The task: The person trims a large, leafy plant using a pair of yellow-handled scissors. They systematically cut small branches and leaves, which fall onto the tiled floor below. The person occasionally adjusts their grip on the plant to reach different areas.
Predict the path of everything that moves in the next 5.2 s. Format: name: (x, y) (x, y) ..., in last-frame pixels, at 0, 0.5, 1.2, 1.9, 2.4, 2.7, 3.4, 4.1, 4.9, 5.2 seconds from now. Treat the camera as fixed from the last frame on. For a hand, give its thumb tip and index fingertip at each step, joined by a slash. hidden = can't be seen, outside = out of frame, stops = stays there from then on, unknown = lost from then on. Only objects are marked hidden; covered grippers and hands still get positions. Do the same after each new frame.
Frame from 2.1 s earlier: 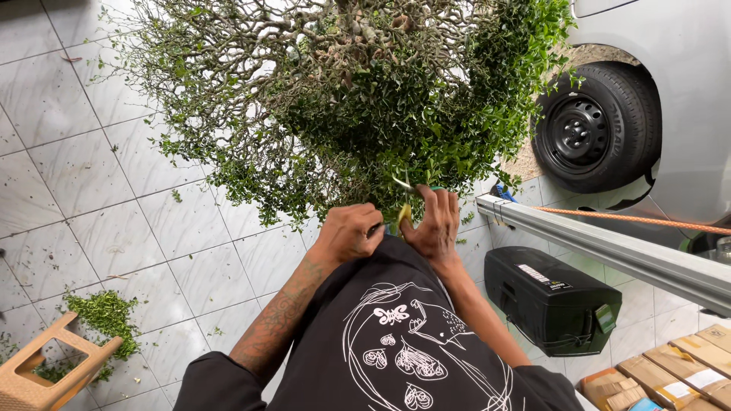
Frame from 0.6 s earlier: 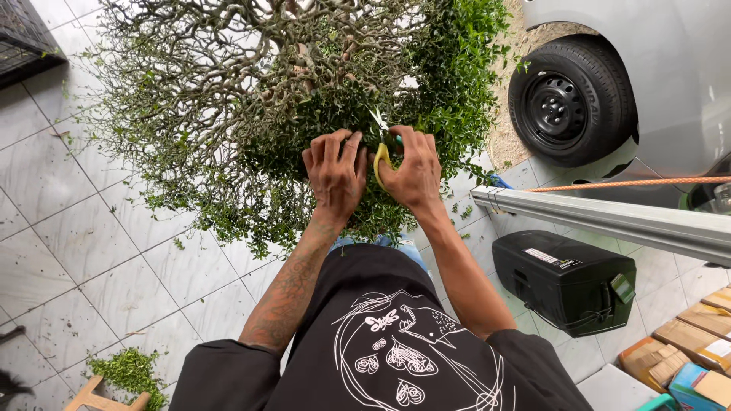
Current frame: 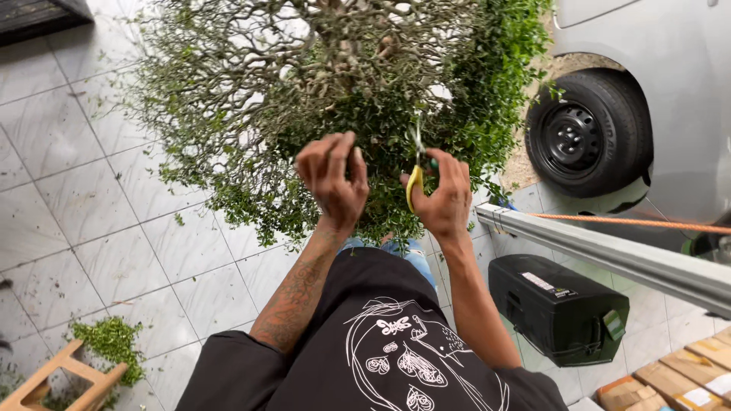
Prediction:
yellow and green handled scissors: (418, 167) (408, 163) (408, 162) (418, 164) (415, 149) (415, 143) (423, 129) (421, 140) (422, 121) (433, 122)
left hand: (361, 148)/(358, 133) (378, 135)/(375, 134) (384, 130)/(375, 126) (386, 120)/(385, 126) (395, 130)/(391, 121) (392, 130)/(391, 121) (395, 116)/(390, 110) (377, 117)/(374, 119) (379, 115)/(367, 103) (383, 107)/(365, 101)
right hand: (401, 175)/(425, 152) (405, 172)/(425, 148) (404, 174)/(423, 147) (404, 175)/(426, 152) (409, 157)/(430, 135) (411, 156)/(421, 140) (423, 140)/(428, 129) (414, 152)/(429, 130) (428, 134)/(424, 110) (441, 134)/(434, 112)

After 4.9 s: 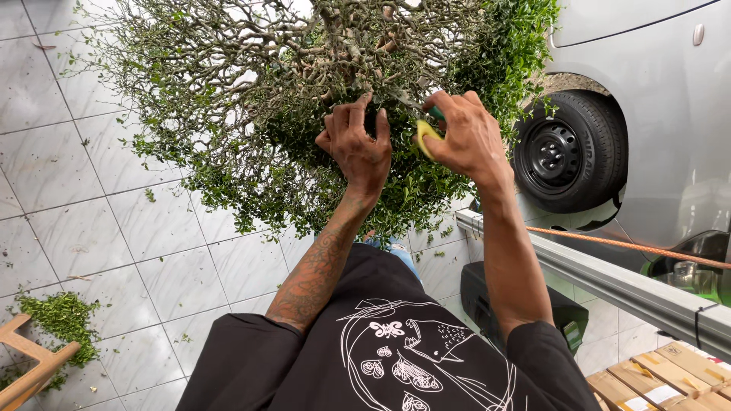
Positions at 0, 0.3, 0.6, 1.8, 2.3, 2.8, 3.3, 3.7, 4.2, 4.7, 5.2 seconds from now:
yellow and green handled scissors: (424, 122) (436, 125) (432, 141) (411, 134) (411, 134) (409, 124) (411, 131) (432, 132) (429, 146) (428, 153) (416, 151)
left hand: (381, 111)/(370, 97) (386, 103)/(367, 94) (379, 102)/(374, 100) (369, 115)/(364, 104) (370, 116)/(366, 104) (372, 116)/(368, 104) (372, 122)/(384, 106) (385, 111)/(381, 102) (402, 108)/(397, 94) (405, 109)/(403, 105) (396, 117)/(396, 109)
right hand: (428, 136)/(427, 112) (443, 139)/(438, 115) (432, 157)/(434, 128) (413, 140)/(417, 125) (415, 148)/(419, 122) (415, 139)/(416, 121) (414, 139)/(422, 120) (424, 142)/(438, 127) (418, 160)/(435, 143) (414, 163)/(431, 145) (411, 155)/(414, 145)

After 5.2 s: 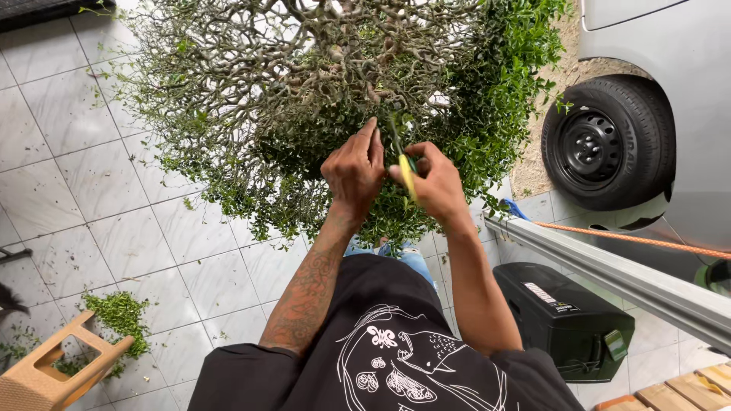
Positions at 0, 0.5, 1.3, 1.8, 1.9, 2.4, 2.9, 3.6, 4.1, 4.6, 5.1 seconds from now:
yellow and green handled scissors: (403, 162) (411, 154) (429, 149) (432, 146) (430, 142) (431, 133) (429, 129) (433, 131) (429, 127) (439, 134) (431, 130)
left hand: (376, 131)/(376, 122) (372, 132)/(374, 123) (385, 127)/(384, 99) (381, 129)/(378, 112) stops
right hand: (396, 166)/(402, 155) (414, 142)/(402, 148) (431, 141)/(420, 143) (422, 152)/(419, 143) (419, 150)/(418, 140) (422, 144)/(419, 133) (421, 139)/(415, 129) (429, 141)/(421, 133) (421, 138)/(413, 129) (428, 143)/(425, 131) (424, 141)/(416, 127)

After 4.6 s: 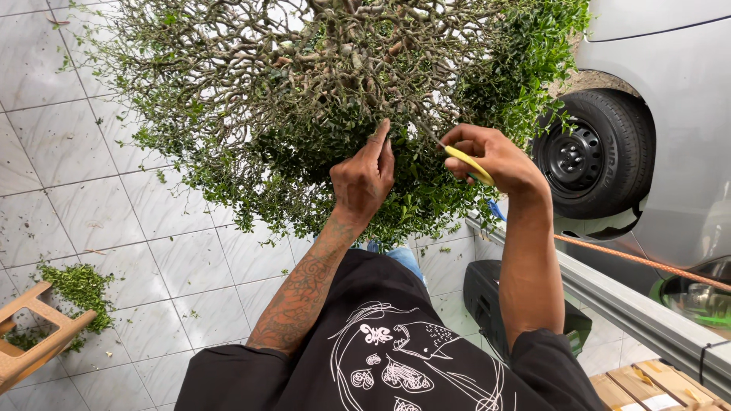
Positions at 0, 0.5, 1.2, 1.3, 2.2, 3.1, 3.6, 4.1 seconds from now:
yellow and green handled scissors: (455, 154) (446, 149) (442, 144) (445, 140) (446, 199) (441, 200) (440, 199) (403, 164)
left hand: (384, 143)/(388, 122) (384, 144)/(389, 125) (383, 143)/(388, 124) (383, 143)/(388, 124) (393, 123)/(393, 119) (390, 122)/(389, 118) (382, 122)/(380, 118) (381, 129)/(372, 112)
right hand: (443, 163)/(439, 148) (438, 161)/(430, 143) (436, 158)/(429, 138) (436, 154)/(431, 132) (438, 214)/(435, 190) (432, 213)/(431, 193) (430, 212)/(429, 191) (401, 182)/(409, 162)

